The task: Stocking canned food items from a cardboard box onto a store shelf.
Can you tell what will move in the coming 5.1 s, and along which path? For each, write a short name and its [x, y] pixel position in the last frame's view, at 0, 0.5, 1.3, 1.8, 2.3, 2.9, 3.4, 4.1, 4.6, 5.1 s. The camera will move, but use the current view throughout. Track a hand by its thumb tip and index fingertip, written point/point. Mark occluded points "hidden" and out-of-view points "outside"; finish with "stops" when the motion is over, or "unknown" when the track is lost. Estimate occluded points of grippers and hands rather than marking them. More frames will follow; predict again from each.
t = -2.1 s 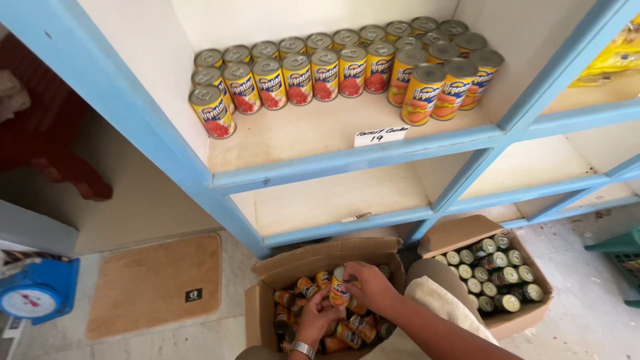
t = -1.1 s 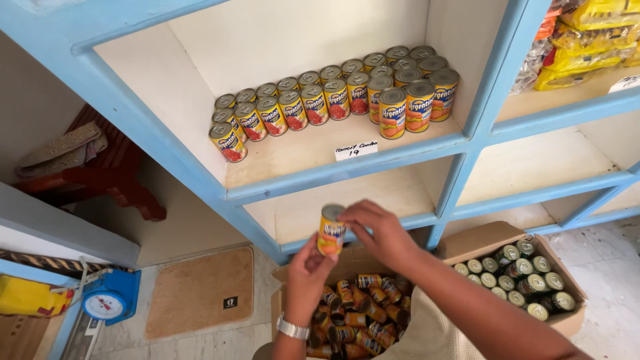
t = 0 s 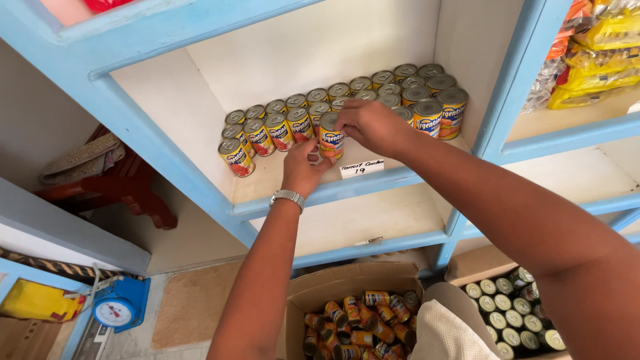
yellow-orange Argentina can: [331, 136] [354, 135] [359, 131] [361, 130] [360, 129] [355, 131] stops
left hand: [334, 162]/[321, 137] [358, 159]/[351, 145] [361, 151]/[348, 133] [362, 147]/[348, 134] [360, 146]/[348, 132] [306, 133]/[300, 123] [334, 296]/[327, 284] [341, 315]/[336, 309] [339, 329]/[333, 329] [348, 345]/[333, 336]
right hand: [343, 131]/[339, 127] [364, 129]/[360, 126] [374, 123]/[363, 119] [371, 129]/[363, 118] [370, 123]/[360, 117] [375, 113]/[363, 96] [346, 261]/[338, 252] [351, 322]/[346, 310] [367, 343]/[361, 333] [359, 345]/[351, 330]

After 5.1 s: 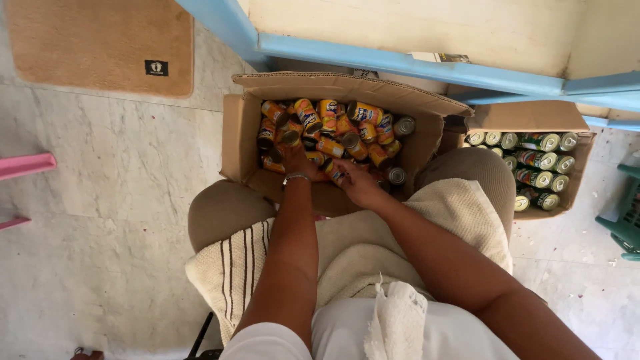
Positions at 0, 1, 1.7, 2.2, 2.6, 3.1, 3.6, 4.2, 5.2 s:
yellow-orange Argentina can: hidden [330, 167] [342, 156] [344, 162] [350, 172] [382, 220] [406, 255] outside hidden
left hand: [318, 160]/[301, 144] [325, 169]/[317, 152] [335, 152]/[321, 144] [341, 168]/[323, 151] [341, 184]/[327, 178] [368, 247]/[359, 236] [401, 290]/[391, 282] outside unknown
right hand: [340, 181]/[335, 161] [334, 181]/[332, 165] [354, 162]/[354, 150] [360, 161]/[363, 156] [369, 171]/[372, 163] [404, 218]/[403, 211] [417, 258]/[420, 232] outside unknown

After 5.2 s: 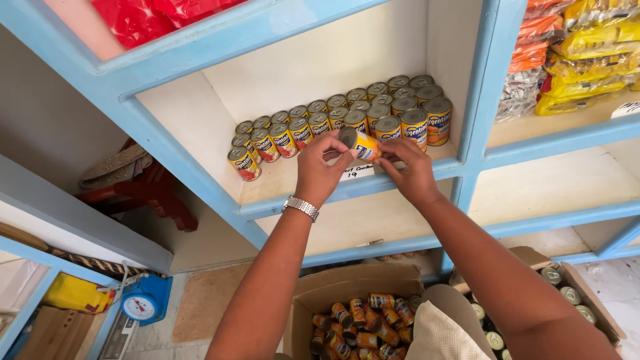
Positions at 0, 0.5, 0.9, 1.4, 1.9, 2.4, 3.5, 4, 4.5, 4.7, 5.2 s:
left hand: [355, 152]/[348, 150] [361, 149]/[352, 149] [365, 148]/[356, 146] [362, 144]/[356, 139] [362, 139]/[356, 135] [362, 141]/[349, 124] [310, 246]/[309, 237] [305, 305]/[302, 296] [323, 303]/[321, 296] [331, 301]/[330, 295] [343, 309]/[344, 301]
right hand: [379, 161]/[381, 143] [374, 167]/[376, 159] [372, 167]/[378, 164] [370, 166]/[377, 164] [368, 160]/[376, 162] [367, 159]/[374, 156] [373, 175]/[370, 174] unknown

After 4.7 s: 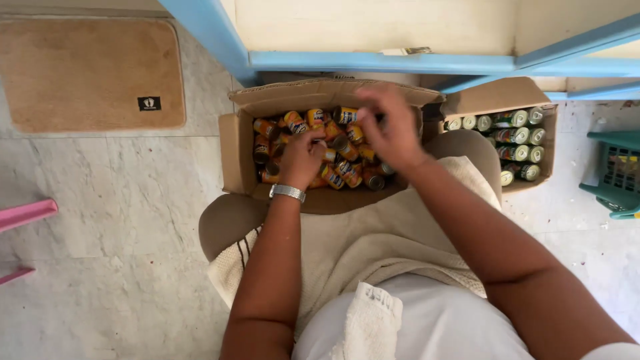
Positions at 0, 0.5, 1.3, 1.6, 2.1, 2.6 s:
yellow-orange Argentina can: hidden hidden hidden [337, 144] [332, 127] [336, 115]
left hand: [321, 142]/[318, 132] [339, 156]/[337, 142] [331, 151]/[326, 132] [320, 146]/[314, 144] [316, 135]/[311, 123] [324, 129]/[320, 109]
right hand: [366, 110]/[367, 92] [341, 170]/[339, 164] [346, 159]/[361, 146] [348, 131]/[355, 129] [349, 110]/[346, 113] [353, 115]/[357, 96]

